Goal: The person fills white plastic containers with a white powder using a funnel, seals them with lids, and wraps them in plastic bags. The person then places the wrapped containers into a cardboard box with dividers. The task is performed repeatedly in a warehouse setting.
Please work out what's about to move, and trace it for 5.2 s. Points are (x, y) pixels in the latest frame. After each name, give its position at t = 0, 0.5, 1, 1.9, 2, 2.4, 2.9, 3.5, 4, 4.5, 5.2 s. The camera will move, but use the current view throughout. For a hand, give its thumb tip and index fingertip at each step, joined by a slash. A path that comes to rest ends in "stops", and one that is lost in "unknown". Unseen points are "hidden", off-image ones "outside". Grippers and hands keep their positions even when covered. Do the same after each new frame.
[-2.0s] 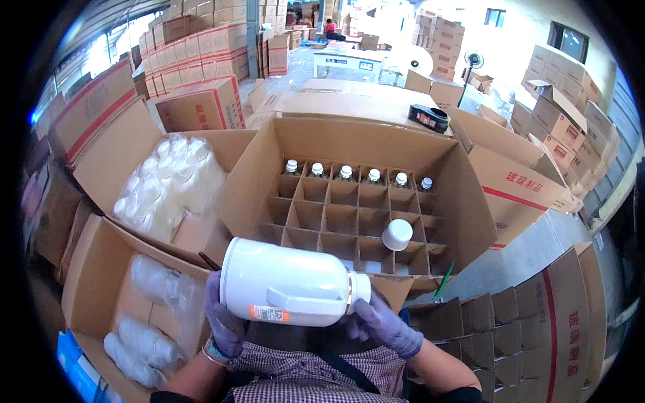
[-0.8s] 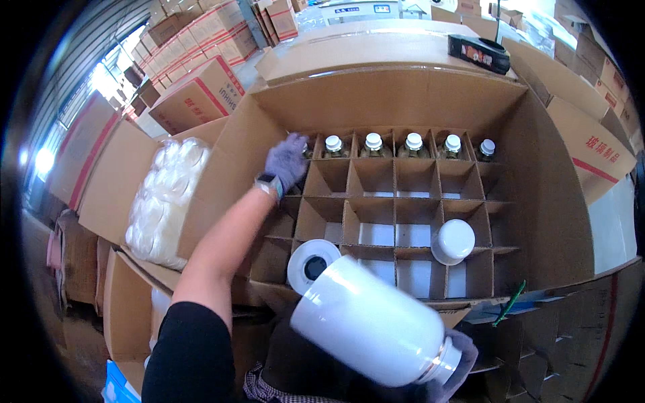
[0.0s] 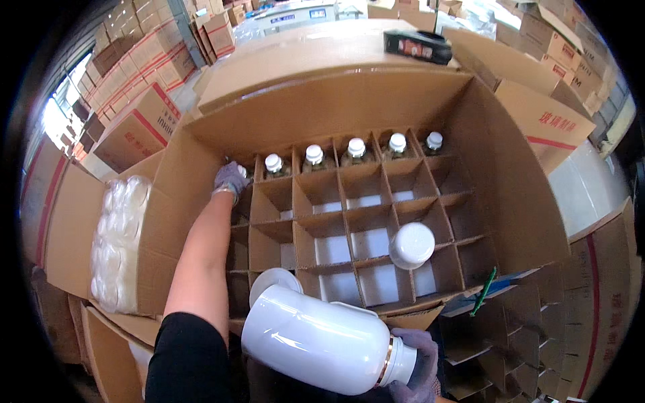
white thermos shell with handle: (321, 343) (399, 332) outside outside outside outside outside outside outside (328, 398) outside
white thermos base with black plug: (275, 286) (275, 286) (275, 286) (275, 286) (275, 286) (275, 286) (275, 286) (275, 286) (275, 286) (283, 280) outside
white thermos cup lid: (411, 245) (411, 245) (411, 245) (411, 245) (411, 245) (411, 245) (411, 245) outside outside outside outside
silver glass thermos liner: (240, 173) (184, 351) outside hidden hidden hidden outside outside outside (318, 385) outside
left hand: (253, 180)/(238, 166) (190, 365)/(120, 264) outside outside outside outside outside/(226, 377) outside/(199, 376) outside (294, 380)/(289, 347) outside
right hand: (384, 384)/(407, 337) (473, 349)/(471, 321) (386, 400)/(373, 379) unknown

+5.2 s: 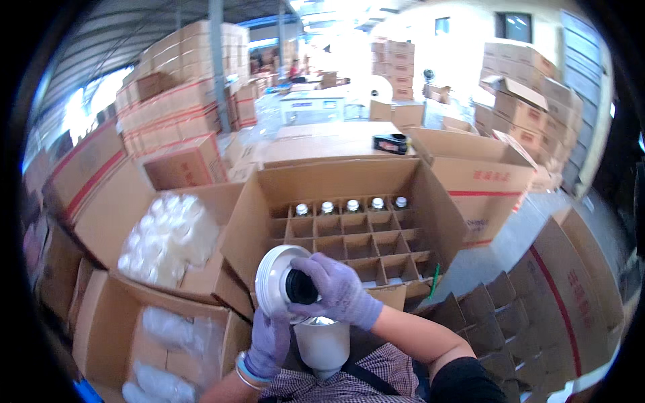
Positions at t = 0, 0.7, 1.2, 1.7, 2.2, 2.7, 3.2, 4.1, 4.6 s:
white thermos shell with handle: (324, 348) (324, 348) (324, 348) (324, 348) (324, 348) (320, 332) (319, 340) (304, 372) (319, 393)
white thermos base with black plug: (286, 284) (292, 296) (293, 316) (316, 289) (321, 295) (317, 295) (316, 304) (323, 344) (331, 382)
left hand: (281, 309)/(289, 289) (308, 335)/(296, 301) (320, 331)/(283, 287) (341, 339)/(323, 295) (332, 336)/(325, 298) (309, 301)/(318, 294) (309, 311)/(319, 307) (333, 347)/(337, 325) (301, 378)/(310, 348)
right hand: (291, 309)/(291, 262) (304, 307)/(300, 267) (299, 320)/(295, 284) (312, 306)/(310, 271) (331, 293)/(323, 281) (336, 298)/(325, 292) (336, 296)/(321, 302) (320, 400)/(287, 382) (341, 399)/(302, 364)

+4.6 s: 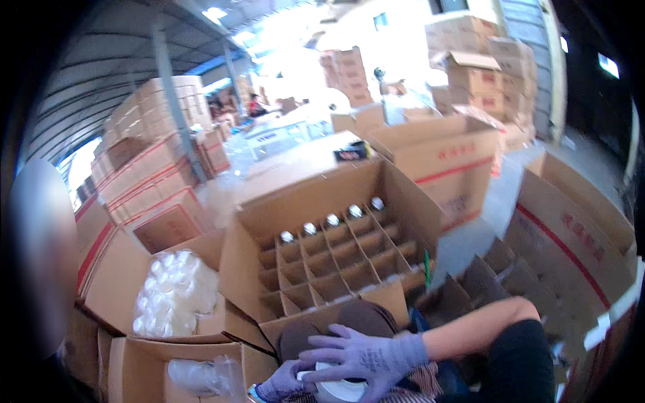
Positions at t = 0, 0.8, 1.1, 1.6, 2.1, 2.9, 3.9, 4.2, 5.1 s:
white thermos shell with handle: (338, 397) (340, 375) (345, 383) (333, 388) (350, 358) (336, 386) (336, 381) (341, 368) (329, 336)
white thermos base with black plug: (341, 383) (340, 340) (341, 369) (347, 365) (367, 327) (360, 367) (354, 357) (342, 337) (318, 305)
green-handled tool: (427, 268) (438, 256) (402, 282) (379, 350) (381, 302) (385, 336) (362, 345) (356, 348) hidden
left hand: (320, 388)/(323, 360) (311, 371)/(314, 355) (312, 375)/(323, 355) (319, 370)/(336, 349) (348, 377)/(331, 343) (322, 377)/(339, 354) (322, 372)/(333, 352) (321, 372)/(313, 353) (232, 399)/outside
right hand: (357, 397)/(309, 371) (428, 259)/(433, 257) (395, 300)/(392, 293) (377, 371)/(357, 374) (365, 310)/(367, 308) (386, 351)/(369, 359) (373, 364)/(355, 363) (358, 342)/(344, 337) (414, 251)/(415, 238)

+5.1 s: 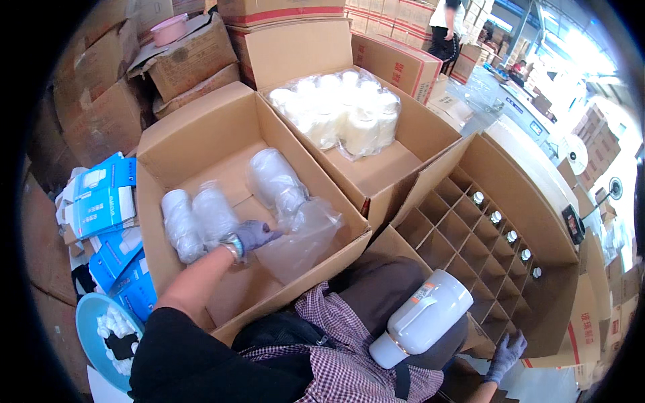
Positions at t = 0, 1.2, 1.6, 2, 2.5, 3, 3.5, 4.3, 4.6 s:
white thermos shell with handle: (428, 314) (428, 314) (428, 314) (405, 330) (445, 321) outside outside hidden hidden
white thermos base with black plug: (455, 287) (455, 287) (455, 287) (441, 304) (471, 308) hidden hidden hidden hidden
white thermos cup lid: (387, 351) (387, 351) (387, 351) (372, 359) (397, 352) outside hidden hidden hidden
clear plastic bag: (292, 214) (501, 251) (452, 248) (438, 289) (422, 283) outside outside hidden hidden
white thermos shell with handle: (275, 179) (275, 179) (275, 179) (275, 179) (275, 179) hidden hidden (257, 184) (272, 189)
white thermos base with black plug: hidden (276, 186) (276, 186) (276, 186) hidden hidden hidden (240, 171) (254, 172)
white thermos cup lid: hidden (334, 227) (334, 227) (334, 227) hidden hidden hidden (290, 207) (305, 213)
left hand: (277, 233)/(263, 231) (519, 281)/(532, 236) (440, 227)/(445, 225) (401, 298)/(393, 286) (432, 293)/(439, 296) outside (398, 272)/(407, 268) (249, 170)/(228, 165) (262, 174)/(256, 169)
right hand: (508, 336)/(519, 331) (504, 265)/(512, 255) (468, 279)/(475, 275) (426, 347)/(434, 343) (370, 372)/(432, 351) outside outside outside outside

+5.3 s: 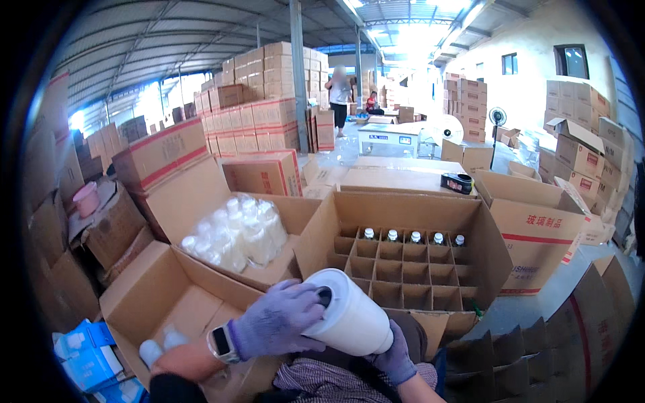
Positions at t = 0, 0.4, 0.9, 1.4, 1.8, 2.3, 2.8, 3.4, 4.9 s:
white thermos shell with handle: (353, 320) (386, 335) (381, 334) (320, 302) (306, 297) (328, 310) (366, 312) (401, 303) (359, 355)
white thermos base with black plug: (322, 299) (375, 299) (369, 297) (278, 295) (263, 296) (294, 300) (333, 283) (355, 286) (355, 286)
white thermos cup lid: (384, 343) (391, 330) (399, 315) (406, 301) (441, 275) (440, 282) stops
left hand: (319, 347)/(319, 313) (366, 324)/(376, 311) (362, 319)/(371, 306) (270, 296)/(281, 290) (249, 300)/(267, 291) (281, 302)/(298, 300) (318, 276)/(337, 287) (376, 247)/(370, 234) (314, 376)/(313, 359)
right hand: (392, 320)/(368, 317) (370, 347)/(373, 328) (398, 330)/(376, 324) (398, 311)/(422, 285) (421, 280)/(434, 266) (367, 349)/(370, 302) (399, 352)/(400, 335) (422, 335)/(440, 322) (388, 331)/(386, 325)

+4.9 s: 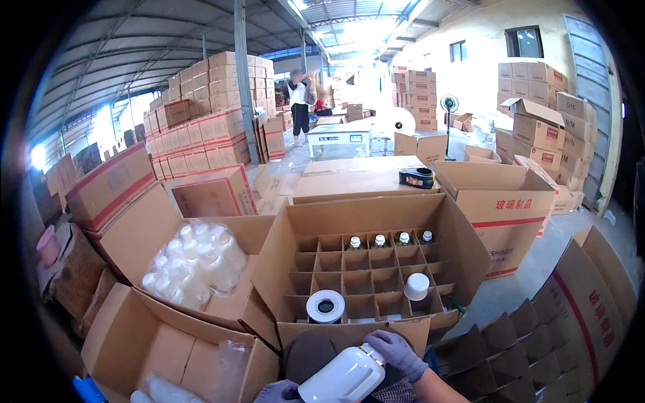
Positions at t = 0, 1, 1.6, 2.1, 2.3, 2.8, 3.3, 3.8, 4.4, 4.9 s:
white thermos shell with handle: (345, 377) (303, 385) (313, 396) (281, 340) (292, 334) (324, 339) (342, 359) (346, 366) stops
white thermos base with black plug: (326, 306) (326, 306) (326, 306) (326, 306) (326, 306) (326, 306) (326, 306) (323, 289) (334, 318) (336, 315)
white thermos cup lid: (416, 286) (416, 286) (416, 286) (387, 287) (355, 330) (368, 360) hidden hidden hidden hidden
silver glass thermos liner: hidden (350, 387) outside (329, 325) (321, 326) (297, 327) (343, 350) (344, 353) (344, 353) hidden
left hand: outside/(299, 387) (304, 387)/(300, 358) (273, 373)/(299, 381) (243, 351)/(251, 336) (256, 345)/(260, 333) (299, 370)/(296, 354) (334, 313)/(324, 299) (319, 290)/(321, 292) (351, 342)/(336, 304) (357, 351)/(346, 316)
right hand: (370, 347)/(366, 341) outside/(345, 368) outside/(308, 402) (383, 302)/(389, 271) (358, 349)/(351, 327) (360, 345)/(364, 331) (349, 354)/(344, 342) (360, 332)/(363, 308) (347, 328)/(349, 300) (343, 320)/(346, 299)

